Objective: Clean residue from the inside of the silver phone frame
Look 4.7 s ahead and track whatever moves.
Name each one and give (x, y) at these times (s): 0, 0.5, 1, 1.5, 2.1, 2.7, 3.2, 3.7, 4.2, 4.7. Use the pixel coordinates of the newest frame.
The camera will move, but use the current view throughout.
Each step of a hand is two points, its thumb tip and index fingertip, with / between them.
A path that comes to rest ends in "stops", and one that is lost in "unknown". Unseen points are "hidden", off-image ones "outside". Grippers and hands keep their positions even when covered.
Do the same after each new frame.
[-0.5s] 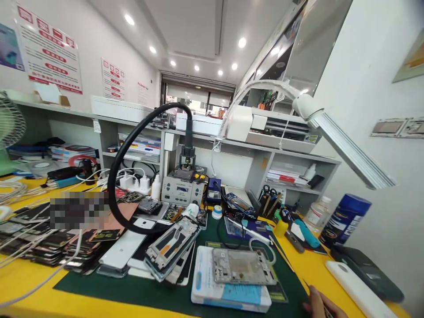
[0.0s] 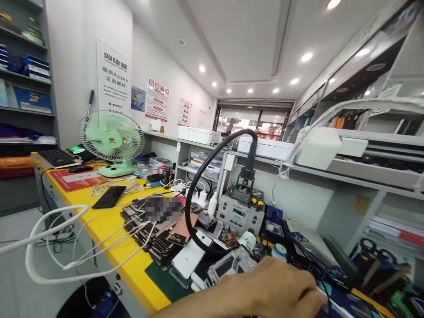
silver phone frame: outside outside outside outside (282, 306) outside outside outside outside outside
left hand: (326, 313)/(312, 315) (298, 282)/(291, 291) outside outside/(301, 308) (294, 314)/(289, 271) outside/(286, 287) outside/(289, 301) outside/(292, 305) outside/(302, 308) outside/(308, 306)

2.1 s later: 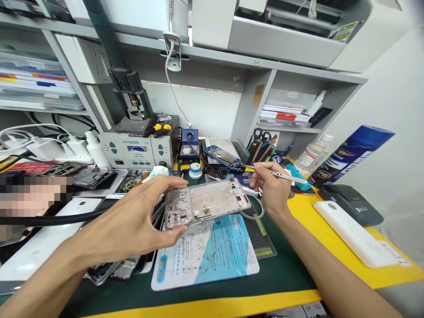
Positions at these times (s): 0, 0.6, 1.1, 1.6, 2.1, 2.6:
silver phone frame: (207, 202) (206, 219) (214, 226) (217, 226) (223, 228) (221, 229)
metal tweezers: (280, 175) (246, 227) (247, 228) (244, 226) (251, 208) (246, 198)
left hand: (185, 226)/(186, 186) (181, 232)/(188, 200) (184, 237)/(192, 210) (185, 240)/(193, 212) (185, 237)/(199, 211) (185, 233)/(203, 207)
right hand: (256, 160)/(255, 169) (233, 247)/(235, 248) (227, 240)/(231, 248) (224, 238)/(229, 248) (230, 220)/(233, 218) (230, 210)/(228, 205)

